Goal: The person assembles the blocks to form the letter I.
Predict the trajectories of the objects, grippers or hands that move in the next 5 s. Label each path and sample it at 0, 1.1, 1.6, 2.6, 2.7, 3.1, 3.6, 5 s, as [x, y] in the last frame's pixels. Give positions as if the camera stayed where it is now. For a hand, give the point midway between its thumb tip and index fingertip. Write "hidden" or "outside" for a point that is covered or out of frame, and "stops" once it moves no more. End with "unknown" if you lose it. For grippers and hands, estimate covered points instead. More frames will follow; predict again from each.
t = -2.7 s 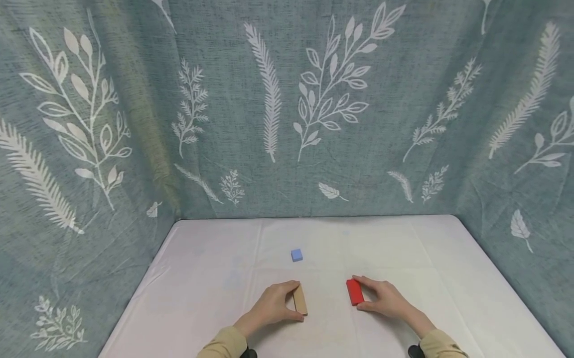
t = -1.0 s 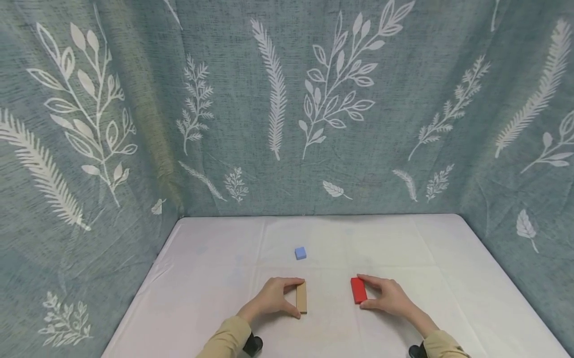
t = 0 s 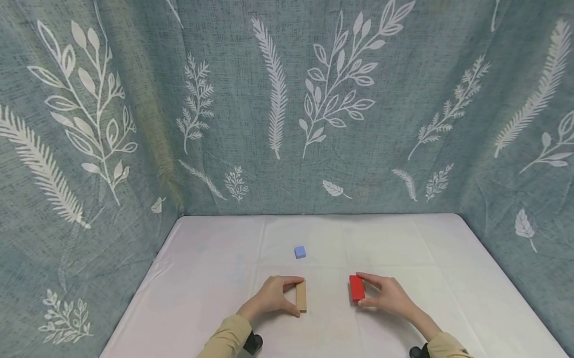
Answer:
red rectangular block: [357, 287] hidden [343, 295] [341, 303] stops

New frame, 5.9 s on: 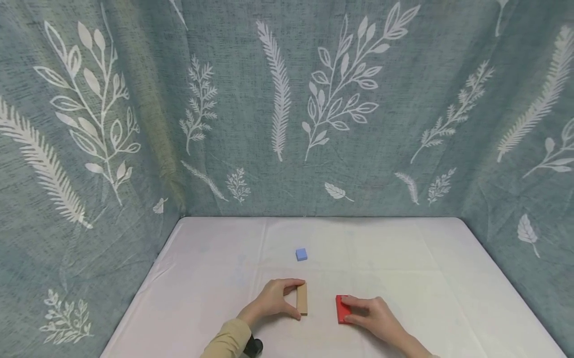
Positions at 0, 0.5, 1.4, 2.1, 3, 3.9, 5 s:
natural wood rectangular block: [302, 299] [302, 299] [301, 298] [303, 294] [311, 280] [319, 268] [333, 255]
left hand: [293, 295] [292, 296] [292, 295] [293, 290] [299, 277] [307, 265] [320, 251]

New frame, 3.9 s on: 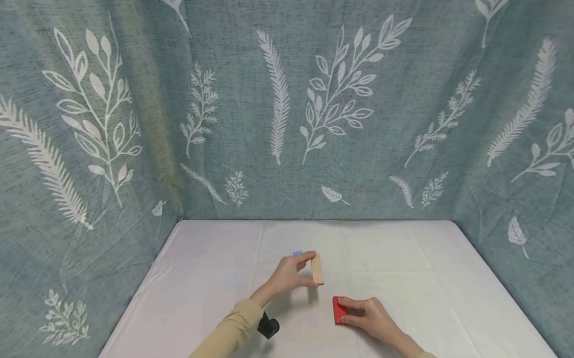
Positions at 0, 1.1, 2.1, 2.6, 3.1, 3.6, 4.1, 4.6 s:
natural wood rectangular block: [317, 268] [330, 255] [337, 262] [337, 266] [338, 269] [337, 273] [337, 275] [338, 278]
left hand: [305, 266] [318, 252] [325, 259] [325, 262] [325, 266] [325, 270] [325, 272] [326, 274]

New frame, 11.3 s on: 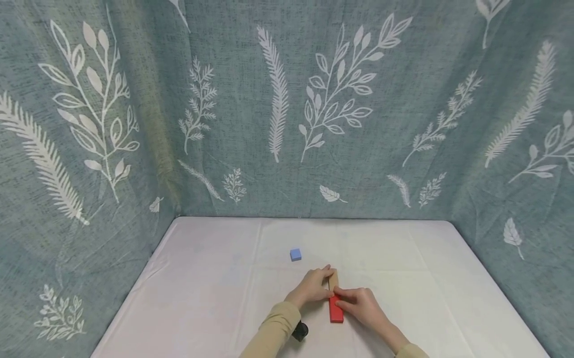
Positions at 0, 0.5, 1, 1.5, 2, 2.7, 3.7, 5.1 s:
left hand: [322, 278] [321, 279] [321, 274] [312, 261] [298, 247] [288, 243] [284, 248] [282, 252]

